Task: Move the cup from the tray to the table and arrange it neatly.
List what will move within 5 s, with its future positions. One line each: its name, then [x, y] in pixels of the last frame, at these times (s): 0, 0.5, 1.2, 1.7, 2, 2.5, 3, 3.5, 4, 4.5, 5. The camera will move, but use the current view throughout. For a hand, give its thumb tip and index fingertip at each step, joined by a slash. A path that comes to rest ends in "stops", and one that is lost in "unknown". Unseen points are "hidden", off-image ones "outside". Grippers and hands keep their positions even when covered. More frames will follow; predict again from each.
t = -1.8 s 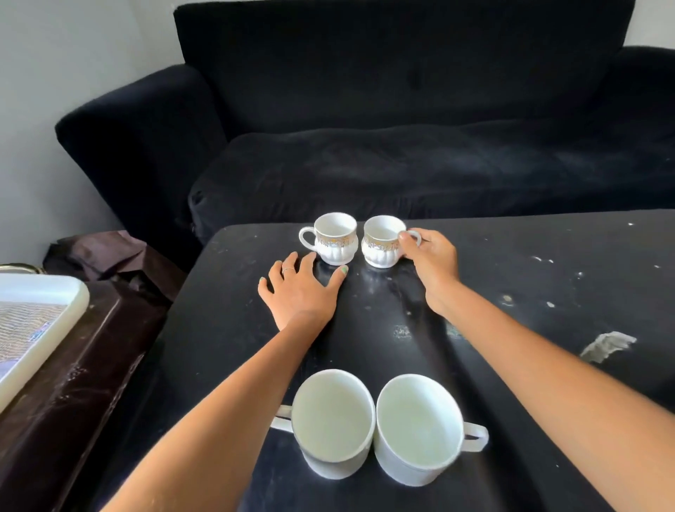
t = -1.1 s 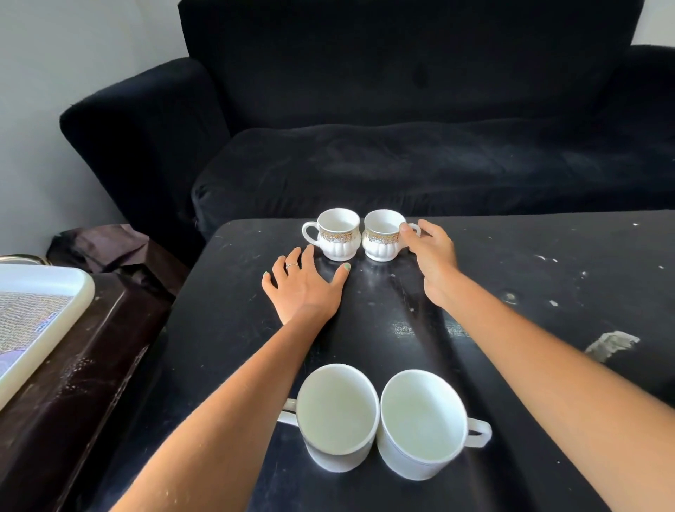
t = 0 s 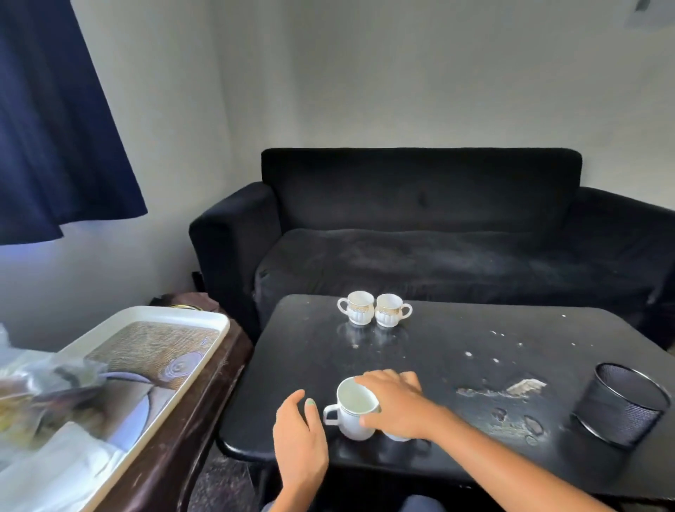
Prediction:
plain white mug: [356, 409] [351, 388] [352, 337] [356, 327] stops
plain white mug: [398, 431] [398, 431] [398, 431] [398, 431] [398, 431] [398, 431] [398, 431] [398, 431] [402, 394] [395, 350] [393, 332]
left hand: [307, 403]/[301, 391] [351, 416]/[322, 388] [349, 348]/[334, 335] [355, 339]/[339, 329] [354, 341]/[338, 324] [345, 342]/[337, 333] [365, 392]/[358, 367] [367, 432]/[372, 398] [363, 408]/[378, 382] [353, 353]/[337, 334] [351, 355]/[340, 332]
right hand: [361, 411]/[350, 377] [347, 392]/[357, 362] [370, 356]/[363, 336] [372, 352]/[368, 326] [369, 348]/[366, 321] [378, 350]/[374, 333] [422, 389]/[413, 379] [422, 440]/[439, 414] [390, 414]/[427, 393] [389, 365]/[419, 349] [386, 344]/[416, 332]

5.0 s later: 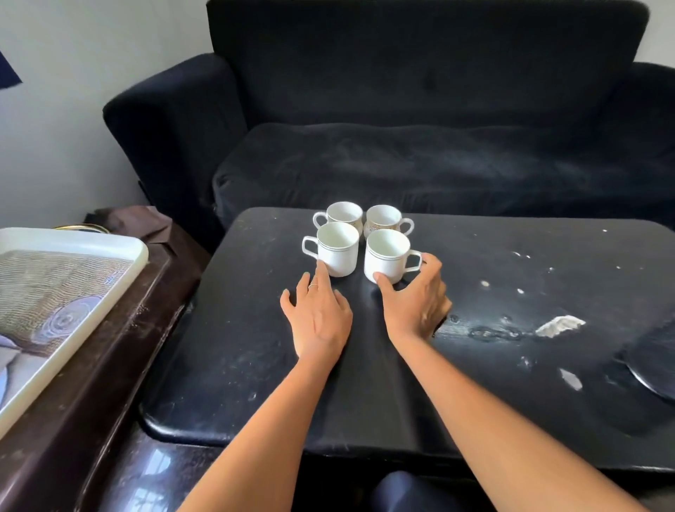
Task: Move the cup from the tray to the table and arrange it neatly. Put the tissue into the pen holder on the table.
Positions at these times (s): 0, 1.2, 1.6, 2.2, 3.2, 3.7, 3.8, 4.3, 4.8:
stack of white tissues: outside outside outside outside outside outside outside outside [94, 298]
left hand: [330, 290]/[315, 259] [330, 290]/[321, 258] [334, 304]/[336, 291] [305, 386]/[290, 324] outside unknown
right hand: [377, 274]/[421, 258] [376, 268]/[417, 248] [394, 292]/[405, 285] [351, 347]/[365, 309] outside outside outside outside [18, 319]/[20, 313]

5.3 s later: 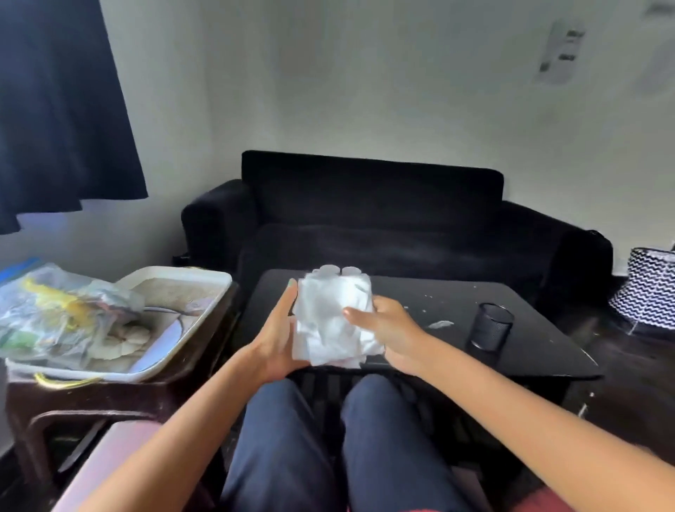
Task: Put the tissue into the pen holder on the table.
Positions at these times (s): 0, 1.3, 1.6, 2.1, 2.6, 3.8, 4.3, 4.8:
stack of white tissues: [334, 319] [377, 396] [381, 398] [367, 390] [375, 395] [395, 345] [427, 324] [462, 316]
left hand: [297, 277]/[340, 301] [370, 384]/[379, 378] [372, 394]/[383, 379] [368, 380]/[377, 371] [374, 383]/[385, 374] [375, 355]/[379, 350] [408, 329]/[408, 328] [445, 316]/[452, 315]
right hand: [344, 313]/[343, 309] [397, 356]/[397, 361] [398, 352]/[396, 332] [381, 374]/[384, 338] [387, 371]/[383, 354] [403, 349]/[400, 348] [448, 326]/[449, 321] [478, 318]/[482, 312]

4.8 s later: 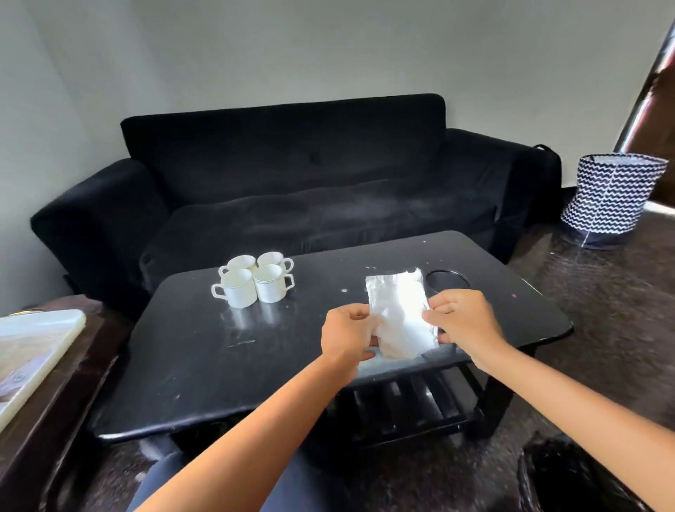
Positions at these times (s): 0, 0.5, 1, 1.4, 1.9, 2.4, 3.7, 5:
stack of white tissues: [401, 312] [447, 255] [452, 270] [449, 277] [449, 277] [432, 278] [341, 260] [315, 240]
black mesh pen holder: [448, 285] [448, 285] [448, 285] [448, 285] [448, 285] [425, 302] [334, 277] [310, 257]
left hand: [378, 318]/[386, 316] [429, 258]/[435, 258] [433, 273]/[442, 274] [438, 285]/[440, 263] [426, 291]/[413, 284] [406, 322]/[405, 307] [330, 302]/[315, 285] [326, 301]/[306, 286]
right hand: [422, 311]/[424, 304] [463, 265]/[463, 259] [456, 280]/[459, 281] [458, 286]/[466, 288] [469, 304]/[475, 291] [434, 325]/[445, 305] [336, 297]/[352, 284] [312, 272]/[333, 265]

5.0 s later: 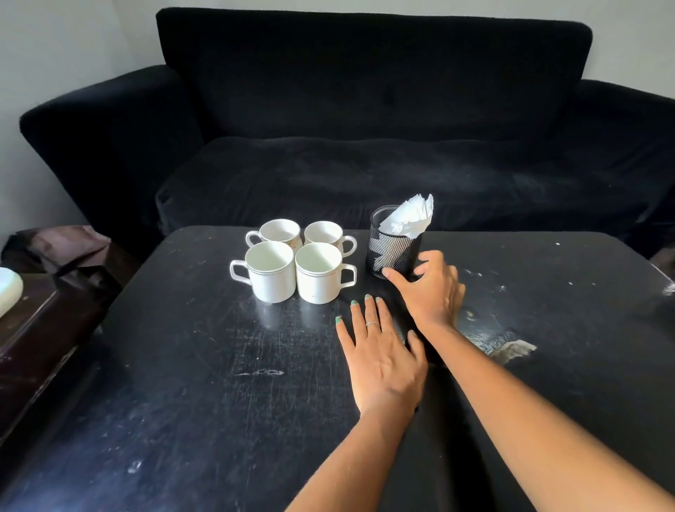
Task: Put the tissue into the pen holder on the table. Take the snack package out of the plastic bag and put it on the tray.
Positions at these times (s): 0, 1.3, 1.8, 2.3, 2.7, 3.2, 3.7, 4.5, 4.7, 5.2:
left hand: [407, 326]/[374, 291] [51, 441]/[26, 320] unknown
right hand: [386, 266]/[419, 260] [156, 455]/[174, 376] outside unknown

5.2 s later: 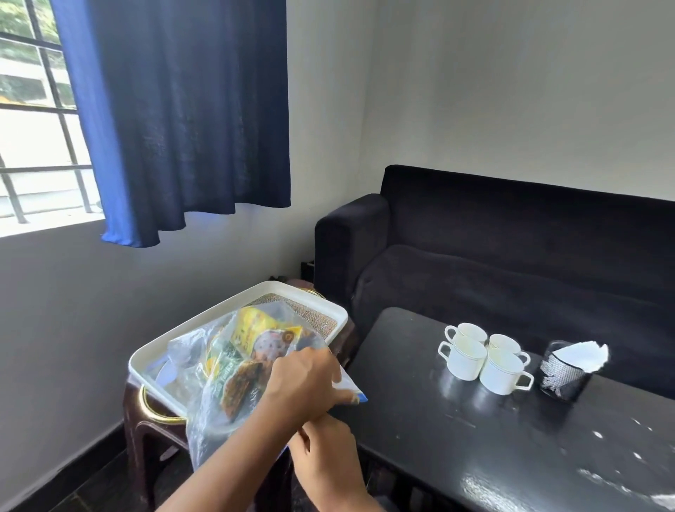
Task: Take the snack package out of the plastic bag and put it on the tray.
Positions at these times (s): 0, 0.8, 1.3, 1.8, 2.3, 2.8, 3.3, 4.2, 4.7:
clear zip bag of snacks: [248, 372] [250, 376] [258, 379] [261, 377] [260, 376] [264, 376] [273, 373] [280, 373] [285, 367]
left hand: [357, 389]/[336, 373] [338, 363]/[333, 373] [348, 373]/[347, 376] [351, 372]/[348, 377] [346, 373]/[347, 378] [347, 356]/[351, 361] [350, 372]/[341, 379] [351, 381]/[331, 382] [322, 353]/[320, 357]
right hand: [291, 420]/[289, 412] [348, 365]/[342, 369] [351, 374]/[346, 380] [355, 376]/[353, 385] [357, 379]/[357, 389] [361, 376]/[365, 380] [345, 387]/[341, 392] [335, 397]/[333, 398] [348, 396]/[345, 401]

